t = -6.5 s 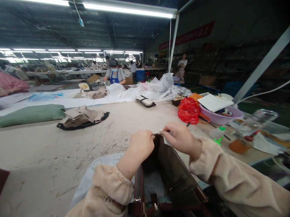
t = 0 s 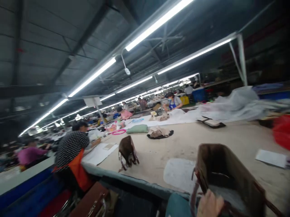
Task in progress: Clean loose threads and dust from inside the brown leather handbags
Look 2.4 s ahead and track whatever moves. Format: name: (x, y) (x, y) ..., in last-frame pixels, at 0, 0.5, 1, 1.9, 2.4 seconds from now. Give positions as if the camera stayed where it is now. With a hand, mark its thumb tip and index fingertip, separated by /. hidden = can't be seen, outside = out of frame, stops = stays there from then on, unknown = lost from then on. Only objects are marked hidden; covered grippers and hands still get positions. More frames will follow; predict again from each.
brown leather handbag: hidden (220, 180) (184, 174) (176, 182) (176, 180)
small white wiping cloth: hidden outside outside (216, 188) (197, 182)

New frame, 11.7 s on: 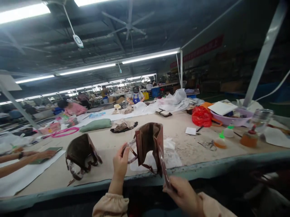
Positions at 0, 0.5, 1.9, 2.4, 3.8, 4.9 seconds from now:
brown leather handbag: (150, 148) (151, 161) (151, 158) (151, 158) (152, 159) (152, 161)
right hand: (166, 188)/(167, 191) outside (145, 145)/(148, 146) (145, 143)/(149, 144) (148, 142)/(150, 142) (149, 139)/(151, 141)

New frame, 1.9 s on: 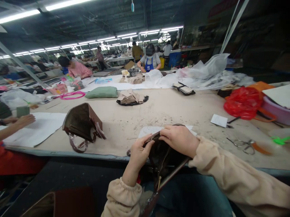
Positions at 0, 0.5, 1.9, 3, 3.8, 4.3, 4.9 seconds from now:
left hand: (153, 141)/(153, 135) (153, 141)/(153, 135) (155, 137)/(155, 135) (156, 138)/(155, 137) (158, 137)/(158, 137) stops
right hand: (160, 137)/(164, 138) (161, 133)/(165, 135) (166, 133)/(168, 134) (167, 130)/(169, 132) (167, 128)/(169, 130) (169, 134)/(174, 132) (174, 127)/(175, 129)

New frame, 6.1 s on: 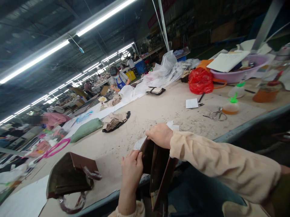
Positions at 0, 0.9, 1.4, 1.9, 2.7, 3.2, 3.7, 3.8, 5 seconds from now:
brown leather handbag: (159, 169) (160, 167) (161, 168) (162, 165) (150, 155) (151, 159) (156, 152) (156, 153) (150, 154)
left hand: (141, 153)/(143, 156) (149, 139)/(149, 143) (149, 139)/(149, 144) (151, 134)/(151, 136) unknown
right hand: (148, 137)/(150, 137) (155, 133)/(152, 129) (154, 132)/(156, 133) (157, 131)/(154, 124) (169, 162)/(168, 139) (160, 132)/(158, 132) (161, 132)/(156, 128) (160, 133)/(156, 129) (156, 131)/(158, 134)

